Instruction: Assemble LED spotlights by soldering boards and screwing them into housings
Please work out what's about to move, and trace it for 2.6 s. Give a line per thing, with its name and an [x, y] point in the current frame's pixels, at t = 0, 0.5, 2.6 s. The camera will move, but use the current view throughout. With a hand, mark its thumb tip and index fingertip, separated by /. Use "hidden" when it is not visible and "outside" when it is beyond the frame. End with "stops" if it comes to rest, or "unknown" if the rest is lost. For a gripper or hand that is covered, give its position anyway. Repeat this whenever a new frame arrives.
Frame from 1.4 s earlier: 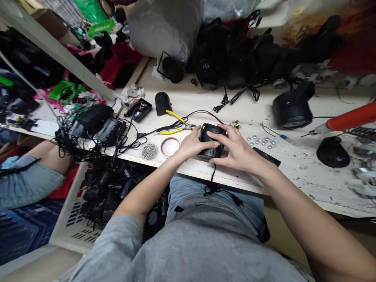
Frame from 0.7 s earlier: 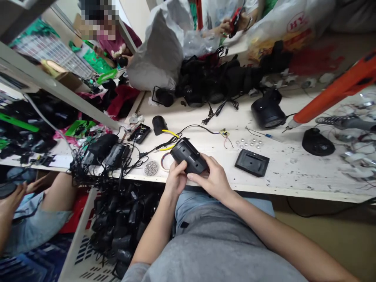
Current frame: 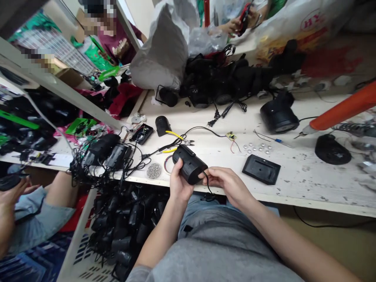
black spotlight housing with cord: [190, 164] [189, 180] [203, 182]
left hand: [182, 156]/[187, 157] [192, 186]/[184, 174] [200, 178]/[197, 192]
right hand: [206, 168]/[202, 177] [208, 194]/[212, 193] [183, 234]/[180, 216]

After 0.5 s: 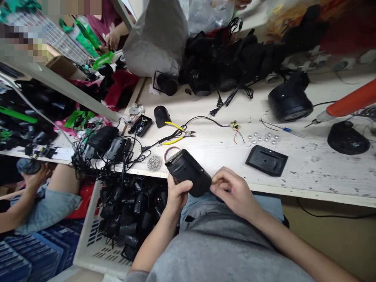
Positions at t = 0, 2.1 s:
black spotlight housing with cord: [189, 172] [203, 175]
left hand: [191, 179]/[183, 166] [200, 171]/[197, 185]
right hand: [209, 187]/[212, 186] [182, 228]/[179, 210]

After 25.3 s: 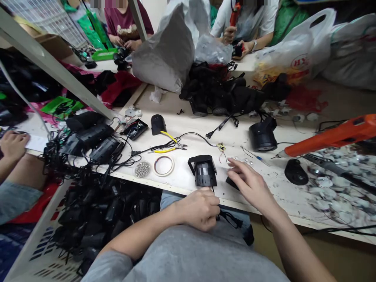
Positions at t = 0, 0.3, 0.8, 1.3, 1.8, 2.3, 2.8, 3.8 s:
black spotlight housing with bracket: [204, 172] [197, 168] [212, 166] [219, 170] [215, 171] [218, 167] [220, 164] [218, 168]
orange electric screwdriver: [332, 137] [332, 137] [332, 137] [340, 132] [295, 148] [298, 169] [268, 172] [255, 147]
left hand: [215, 217]/[210, 218] [201, 182]/[195, 171] [212, 183]/[208, 155] [214, 188]/[212, 155] [217, 189]/[209, 160] [217, 180]/[215, 156] [219, 179]/[215, 157] [221, 179]/[215, 163]
right hand: [229, 169]/[226, 159] [201, 158]/[200, 153] [214, 158]/[211, 154] [299, 138]/[322, 131] [349, 177]/[271, 136] [332, 200]/[260, 157] [239, 174]/[231, 167] [273, 173]/[231, 147]

